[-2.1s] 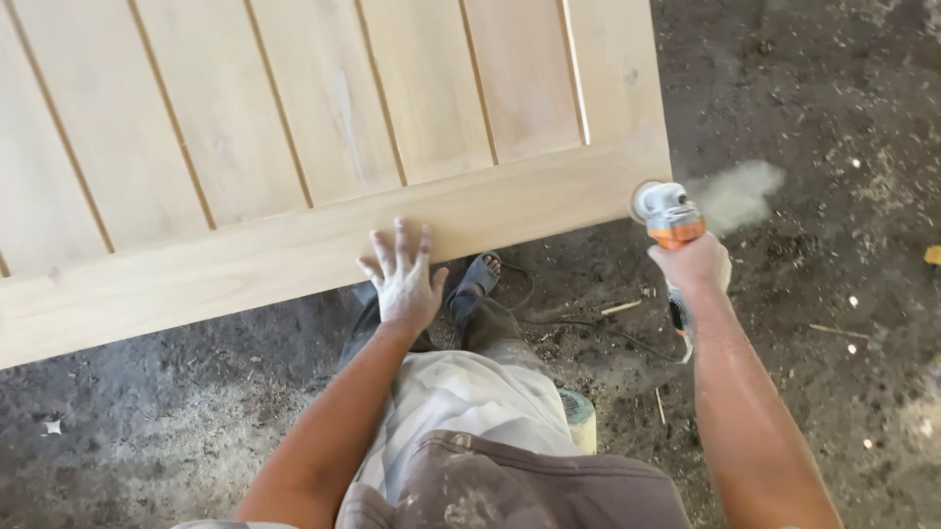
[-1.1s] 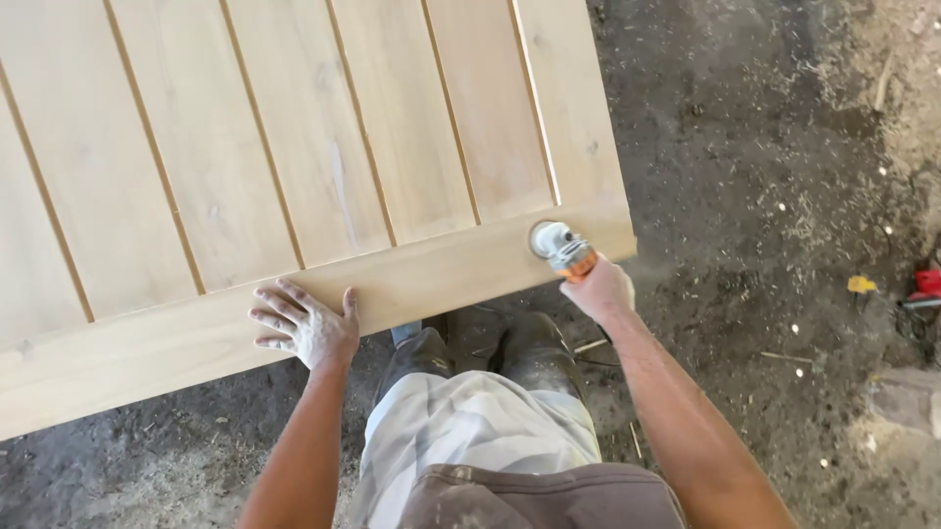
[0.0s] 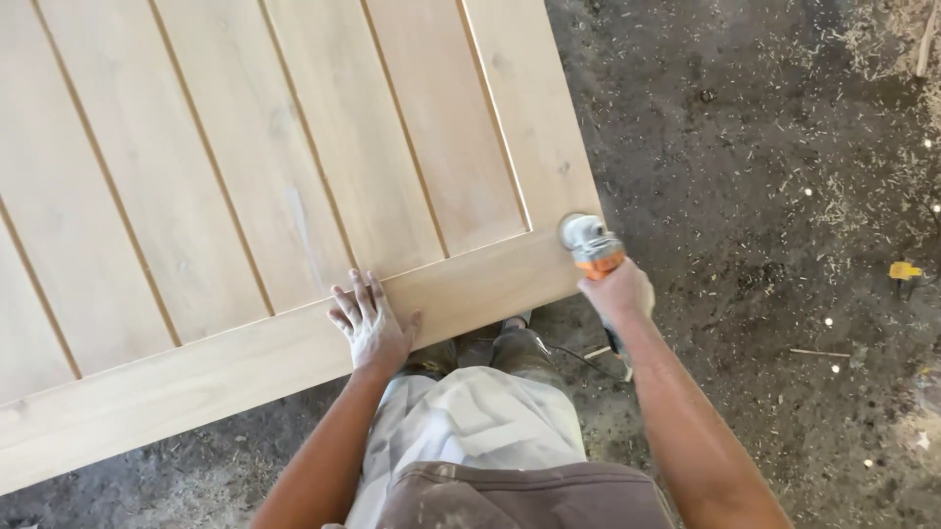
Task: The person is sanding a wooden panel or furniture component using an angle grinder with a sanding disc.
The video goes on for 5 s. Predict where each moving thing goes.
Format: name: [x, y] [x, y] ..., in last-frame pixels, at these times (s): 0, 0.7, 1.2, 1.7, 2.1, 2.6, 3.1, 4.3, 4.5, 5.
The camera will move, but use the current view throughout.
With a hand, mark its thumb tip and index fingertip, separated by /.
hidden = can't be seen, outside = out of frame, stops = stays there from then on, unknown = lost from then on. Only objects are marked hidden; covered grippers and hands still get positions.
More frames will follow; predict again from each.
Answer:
orange and grey angle grinder: [601, 262] [595, 234] [604, 261] [619, 301] [594, 278] [609, 243] [436, 285] outside outside outside
left hand: [419, 313]/[363, 273] [417, 317]/[367, 277] [418, 318]/[367, 277] [431, 318]/[383, 278] [468, 354]/[446, 303] [371, 401]/[323, 376] outside outside outside outside
right hand: [583, 281]/[607, 274] [571, 254]/[594, 254] [588, 283]/[606, 274] [605, 323]/[625, 309] [587, 304]/[606, 288] [592, 269]/[618, 257] [414, 305]/[442, 292] outside outside outside

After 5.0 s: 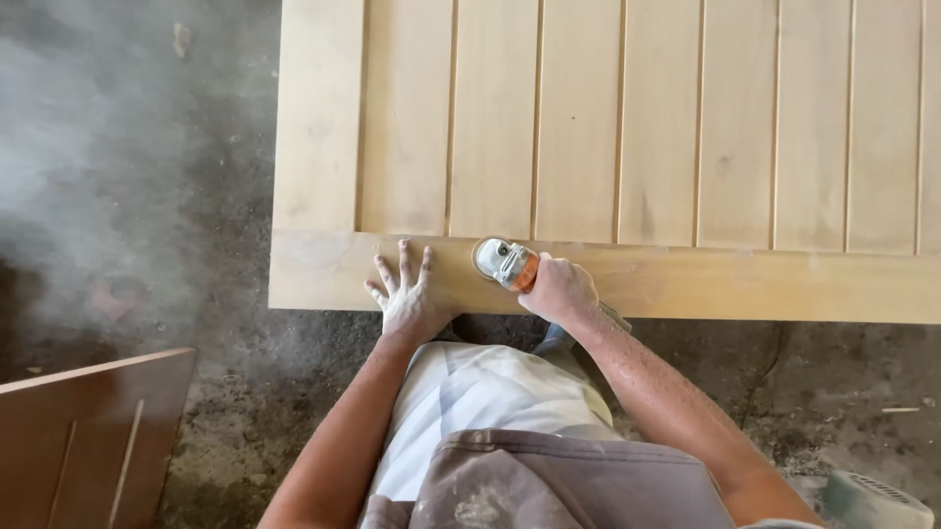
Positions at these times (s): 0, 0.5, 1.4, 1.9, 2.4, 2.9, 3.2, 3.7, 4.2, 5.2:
orange and grey angle grinder: [526, 272] [586, 271] [689, 276] [745, 274] [795, 282] [842, 294] [864, 299] [697, 282] [545, 290] [593, 287]
left hand: [465, 308]/[426, 249] [476, 307]/[435, 234] [568, 322]/[551, 248] [614, 326]/[594, 255] [624, 324]/[601, 254] [621, 324]/[601, 254] [611, 332]/[596, 264] [526, 316]/[491, 261] [451, 294]/[432, 251] [480, 294]/[471, 249]
right hand: [526, 290]/[540, 273] [585, 289]/[602, 276] [689, 293]/[702, 282] [743, 297]/[754, 286] [788, 304]/[803, 294] [824, 315]/[844, 314] [835, 307]/[855, 313] [681, 301]/[697, 301] [542, 313]/[557, 296] [582, 307]/[597, 297]

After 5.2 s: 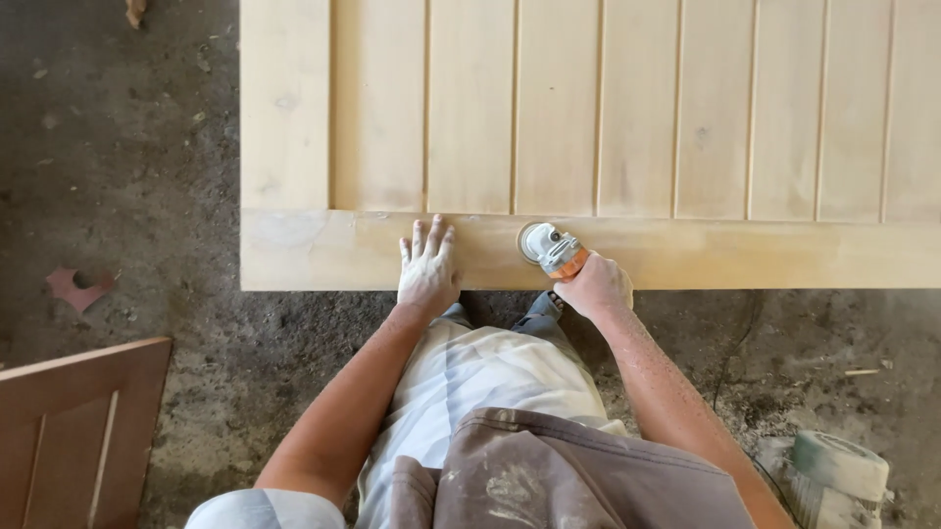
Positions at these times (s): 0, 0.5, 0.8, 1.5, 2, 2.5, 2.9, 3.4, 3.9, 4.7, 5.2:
orange and grey angle grinder: [570, 263] [637, 259] [659, 267] [743, 264] [824, 274] [824, 271] [645, 255] [529, 241] [519, 280] [597, 290] [638, 299]
left hand: [458, 274]/[448, 228] [508, 288]/[505, 229] [545, 288]/[541, 231] [617, 290]/[616, 233] [623, 297]/[618, 249] [574, 307]/[566, 258] [477, 296]/[450, 251] [411, 297]/[396, 258] [417, 291]/[402, 261] [478, 289]/[469, 255] [555, 308]/[555, 262]
right hand: [559, 283]/[575, 272] [624, 281]/[642, 275] [647, 288]/[664, 277] [734, 283]/[747, 275] [803, 290]/[822, 289] [795, 277]/[807, 286] [629, 275]/[647, 273] [506, 258]/[515, 232] [515, 298]/[534, 283] [579, 306]/[603, 300] [626, 314]/[649, 302]

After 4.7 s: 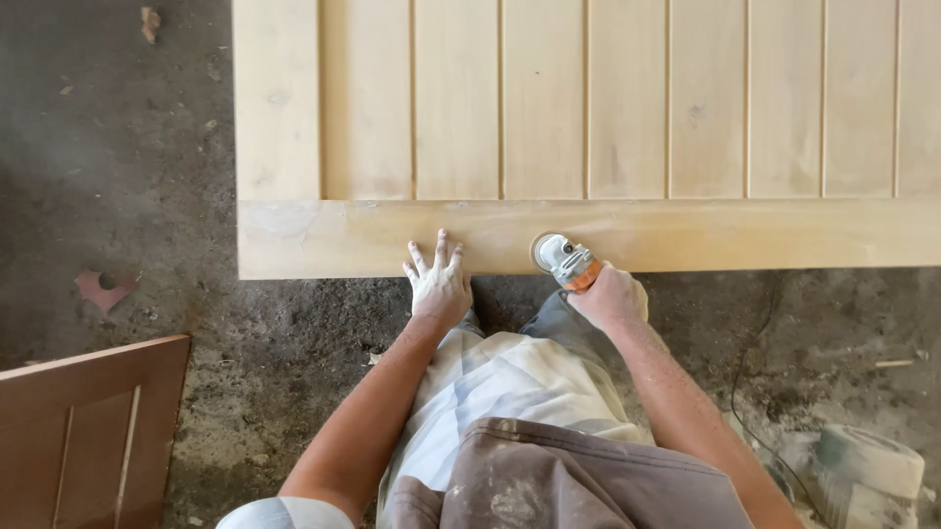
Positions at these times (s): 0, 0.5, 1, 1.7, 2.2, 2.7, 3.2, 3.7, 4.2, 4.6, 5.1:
orange and grey angle grinder: [584, 275] [628, 283] [680, 275] [812, 271] [889, 287] [659, 270] [495, 279] [537, 292] [613, 293] [650, 296] [733, 290]
left hand: [465, 278]/[456, 244] [543, 294]/[542, 248] [588, 299]/[579, 251] [619, 295]/[605, 248] [574, 296]/[532, 252] [468, 287]/[416, 255] [397, 289]/[363, 260] [409, 280]/[372, 254] [463, 270]/[437, 235] [520, 269]/[494, 231] [584, 266]/[543, 221]
right hand: [566, 291]/[591, 285] [616, 298]/[640, 285] [672, 293]/[693, 279] [791, 290]/[809, 285] [852, 289]/[873, 306] [647, 292]/[665, 281] [496, 299]/[511, 278] [530, 312]/[548, 291] [603, 313]/[623, 297] [637, 314]/[658, 301] [721, 308]/[740, 296]

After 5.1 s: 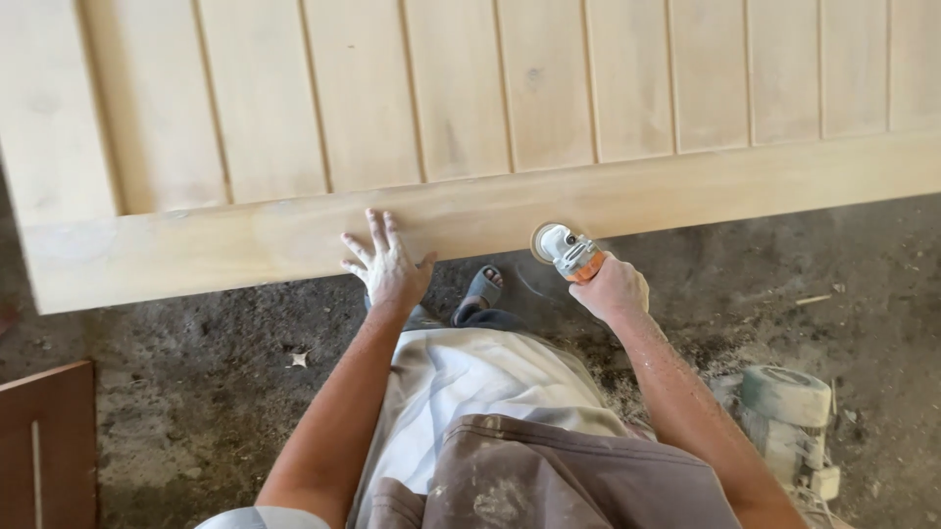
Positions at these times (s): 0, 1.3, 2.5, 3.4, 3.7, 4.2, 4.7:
orange and grey angle grinder: [585, 266] [578, 260] [414, 290] [578, 262] [637, 249] [735, 244] [579, 258]
left hand: [434, 255]/[384, 212] [359, 268]/[304, 229] [262, 268]/[217, 242] [269, 260]/[216, 233] [332, 265]/[281, 233] [363, 272]/[311, 239] [352, 276]/[319, 241]
right hand: [573, 286]/[594, 270] [555, 280]/[579, 281] [401, 308]/[423, 294] [553, 277]/[580, 277] [613, 263]/[638, 263] [705, 252]/[732, 260] [555, 275]/[576, 273]

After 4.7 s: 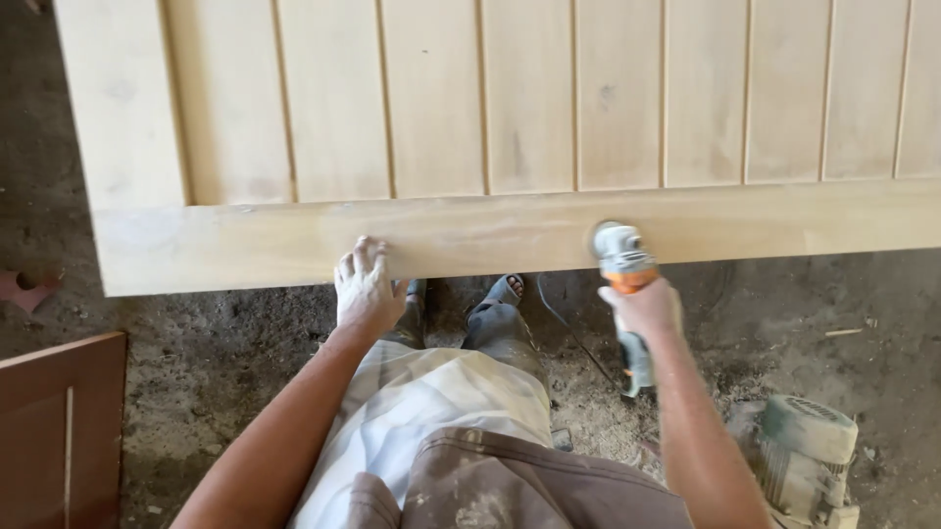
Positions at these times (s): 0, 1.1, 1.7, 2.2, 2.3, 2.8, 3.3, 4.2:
orange and grey angle grinder: [632, 278] [448, 272] [536, 279] [610, 274] [609, 268] [447, 248] [416, 259] [582, 261]
left hand: [405, 278]/[374, 240] [306, 254]/[263, 230] [385, 271]/[364, 211] [386, 279]/[363, 211] [385, 278]/[355, 211] [342, 277]/[278, 223] [328, 293]/[273, 230] [329, 288]/[273, 230]
right hand: [607, 293]/[627, 293] [433, 289]/[458, 275] [516, 298]/[540, 290] [582, 286]/[607, 289] [576, 280]/[602, 284] [438, 273]/[450, 263] [406, 280]/[429, 264] [552, 272]/[580, 277]

